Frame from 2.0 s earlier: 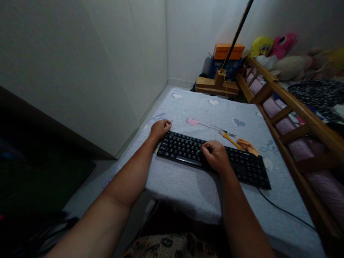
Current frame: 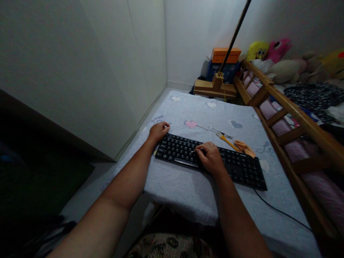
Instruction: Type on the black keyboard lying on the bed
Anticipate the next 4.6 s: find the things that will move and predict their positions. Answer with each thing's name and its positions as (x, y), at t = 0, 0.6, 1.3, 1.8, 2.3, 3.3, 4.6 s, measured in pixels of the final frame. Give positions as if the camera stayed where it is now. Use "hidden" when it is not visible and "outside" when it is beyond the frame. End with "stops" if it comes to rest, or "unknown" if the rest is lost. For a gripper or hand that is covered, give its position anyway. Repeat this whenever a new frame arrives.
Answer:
small cotton swab: (194, 150) (195, 148) (194, 150) (195, 148) (194, 151) (198, 148) (201, 148)

